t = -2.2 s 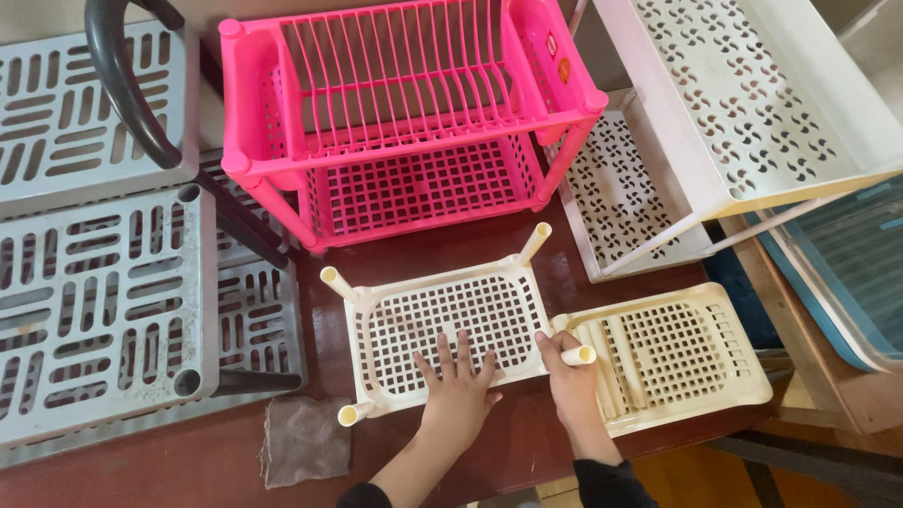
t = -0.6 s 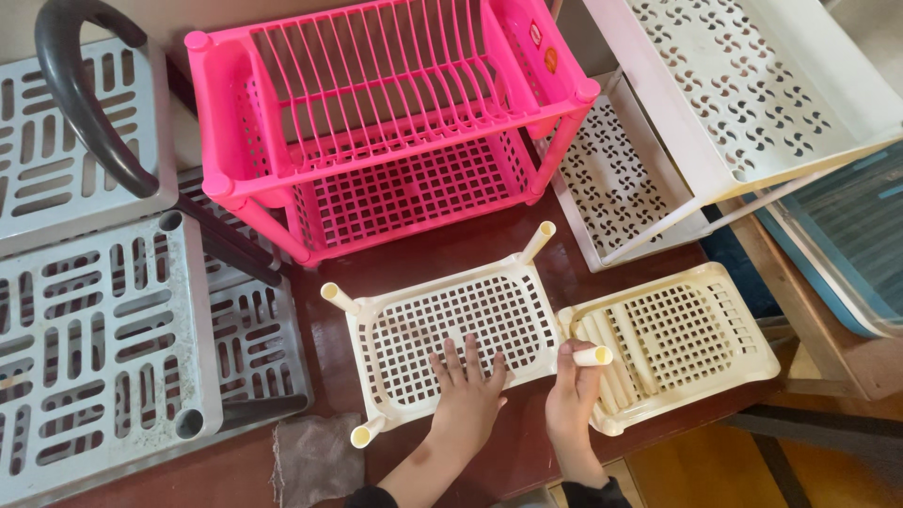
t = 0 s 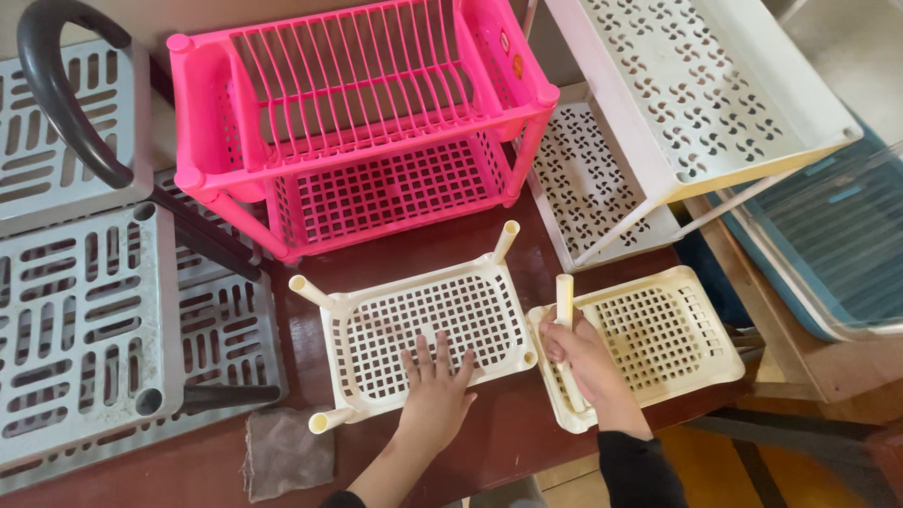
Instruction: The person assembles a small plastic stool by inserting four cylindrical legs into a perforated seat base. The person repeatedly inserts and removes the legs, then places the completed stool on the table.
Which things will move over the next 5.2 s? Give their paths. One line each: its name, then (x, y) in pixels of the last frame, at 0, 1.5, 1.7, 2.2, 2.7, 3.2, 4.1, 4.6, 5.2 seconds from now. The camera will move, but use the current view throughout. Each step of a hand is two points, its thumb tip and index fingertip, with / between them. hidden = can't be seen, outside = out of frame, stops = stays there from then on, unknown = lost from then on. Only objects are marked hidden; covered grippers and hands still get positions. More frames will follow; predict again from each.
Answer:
long cream plastic tube leg: (564, 310) (600, 348) stops
long cream plastic tube leg: (332, 419) (334, 410) (339, 412) (338, 424) (344, 412) (330, 361) (619, 327) (611, 343) (611, 343)
left hand: (475, 396)/(469, 348) (357, 385)/(346, 418) (370, 397)/(345, 425) (367, 414)/(338, 428) (371, 396)/(350, 418) (355, 352)/(350, 361) (492, 395)/(473, 353) (443, 369)/(429, 338) (336, 282)/(303, 269)
right hand: (551, 331)/(553, 332) (403, 406)/(374, 356) (421, 383)/(375, 356) (409, 387)/(369, 353) (417, 387)/(374, 350) (404, 408)/(379, 353) (619, 363)/(624, 340) (579, 334)/(581, 306) (407, 384)/(405, 335)

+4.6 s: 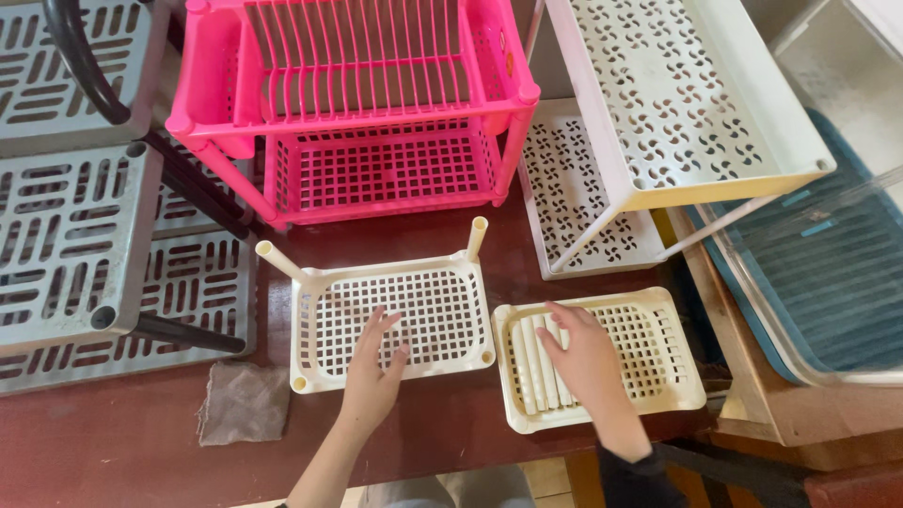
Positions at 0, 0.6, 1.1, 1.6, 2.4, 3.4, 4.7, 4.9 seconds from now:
long cream plastic tube leg: (285, 264) (287, 255) (275, 248) (275, 246) (268, 240) (369, 292) (616, 341) (616, 341)
left hand: (403, 346)/(395, 315) (313, 246)/(285, 230) (292, 219)/(296, 220) (302, 237)/(305, 237) (287, 224)/(292, 216) (356, 277)/(351, 265) (464, 382)/(438, 314) (465, 382)/(438, 313)
right hand: (542, 333)/(550, 306) (370, 358)/(377, 310) (363, 356)/(366, 309) (362, 354)/(367, 307) (360, 355)/(366, 305) (398, 330)/(407, 300) (463, 264)/(494, 251) (475, 255)/(488, 252)

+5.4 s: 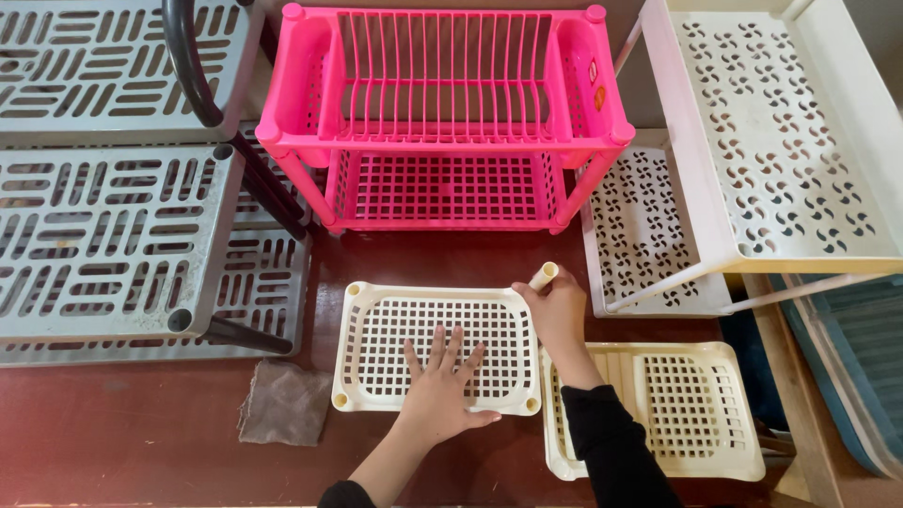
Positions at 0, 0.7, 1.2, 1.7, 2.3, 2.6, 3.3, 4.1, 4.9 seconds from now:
long cream plastic tube leg: (542, 278) (543, 281) (545, 279) (546, 284) (550, 281) (552, 282) (555, 282) (561, 283) (640, 362)
right hand: (517, 286)/(538, 285) (513, 283)/(548, 274) (526, 293)/(526, 289) (517, 298)/(541, 284) (524, 293)/(525, 293) (530, 300)/(525, 296) (532, 300)/(527, 297) (530, 296)/(531, 295) (621, 382)/(635, 378)

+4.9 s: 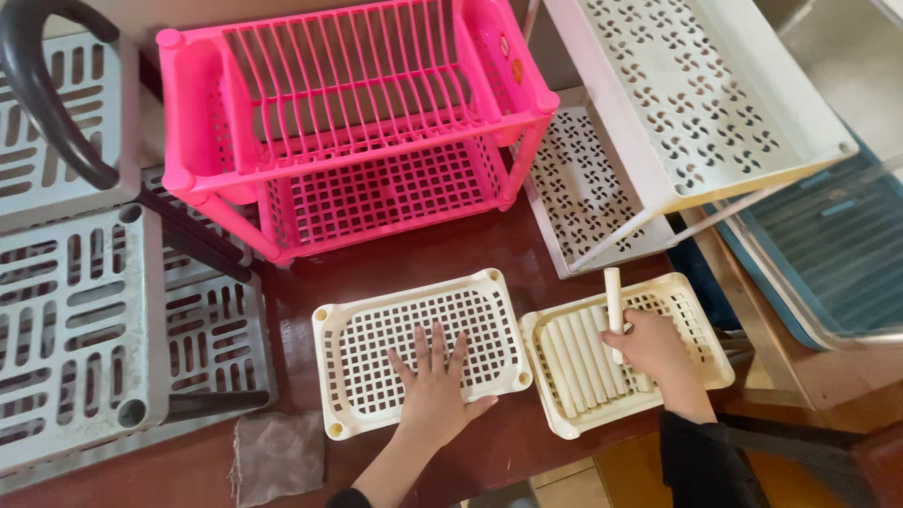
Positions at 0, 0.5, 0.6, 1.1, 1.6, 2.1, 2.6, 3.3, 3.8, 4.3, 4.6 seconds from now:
white perforated plastic tray base: (420, 353) (420, 353) (420, 353) (420, 353) (423, 354) (395, 334) (399, 352) (404, 319) (403, 323) (410, 330) (409, 331)
long cream plastic tube leg: (614, 313) (622, 330) (631, 326) (625, 333) hidden hidden hidden hidden hidden hidden hidden
short cream plastic foot: hidden hidden hidden hidden hidden hidden (297, 409) (309, 392) (314, 396) (319, 400) (322, 402)
short cream plastic foot: hidden hidden hidden hidden hidden hidden (476, 350) (486, 339) (494, 344) (501, 350) (505, 353)
short cream plastic foot: hidden hidden hidden hidden hidden hidden (515, 348) (509, 283) (485, 252) (482, 257) (477, 257)
left hand: (493, 398)/(457, 334) (497, 401)/(461, 334) (497, 402)/(462, 333) (488, 391)/(459, 337) (369, 412)/(315, 375) (323, 418)/(276, 369) (287, 393)/(284, 370) (286, 367)/(304, 346) (346, 374)/(311, 323) (354, 371)/(323, 337) (350, 398)/(331, 362)
right hand: (601, 337)/(613, 330) (617, 363)/(629, 359) (618, 364)/(632, 368) (627, 345)/(632, 323) (513, 398)/(518, 348) (500, 362)/(492, 322) (506, 313)/(522, 302) (516, 299)/(502, 288) (466, 329)/(489, 280) (467, 333)/(492, 293) (423, 360)/(430, 314)

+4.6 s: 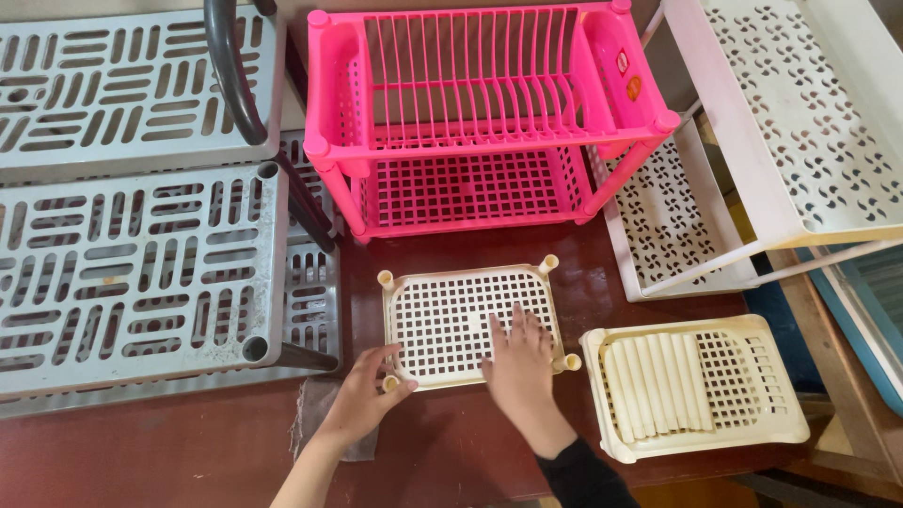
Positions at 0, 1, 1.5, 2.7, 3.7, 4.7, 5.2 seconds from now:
short cream plastic foot: (391, 382) (388, 382) (390, 382) (600, 360) (707, 359) stops
left hand: (411, 384)/(395, 346) (396, 389)/(390, 376) (408, 390)/(382, 382) (523, 415)/(509, 367) (531, 405)/(524, 354) (513, 388)/(520, 361) (513, 387)/(522, 359)
right hand: (483, 359)/(495, 315) (437, 378)/(425, 347) (436, 379)/(424, 346) (598, 375)/(607, 359) (578, 387)/(591, 356) (568, 379)/(572, 366) (573, 384)/(571, 371)

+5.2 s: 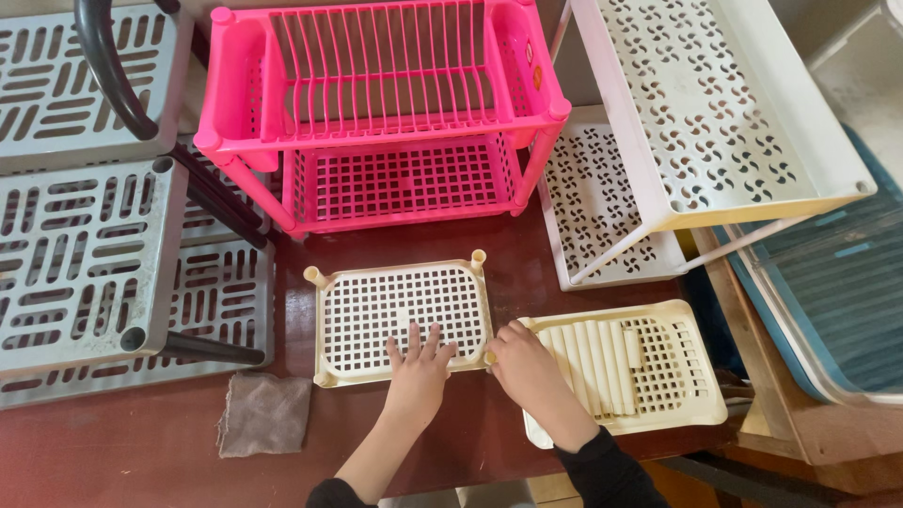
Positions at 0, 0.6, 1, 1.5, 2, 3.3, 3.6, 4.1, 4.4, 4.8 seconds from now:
short cream plastic foot: (490, 358) (495, 354) (609, 329) (648, 351) (641, 325) (648, 332) stops
short cream plastic foot: (478, 258) (478, 258) (478, 258) (478, 258) (478, 258) (491, 272) stops
left hand: (441, 374)/(450, 347) (443, 374)/(450, 345) (443, 373)/(450, 346) (444, 376)/(451, 349) (442, 376)/(451, 345) (447, 393)/(459, 344) stops
right hand: (492, 369)/(491, 356) (484, 353)/(508, 355) (609, 333)/(607, 311) (640, 342)/(652, 324) (622, 331)/(641, 305) (483, 278)/(487, 269) (483, 276)/(493, 275) (485, 277)/(489, 271) (482, 274)/(493, 275) (487, 279)/(491, 271)

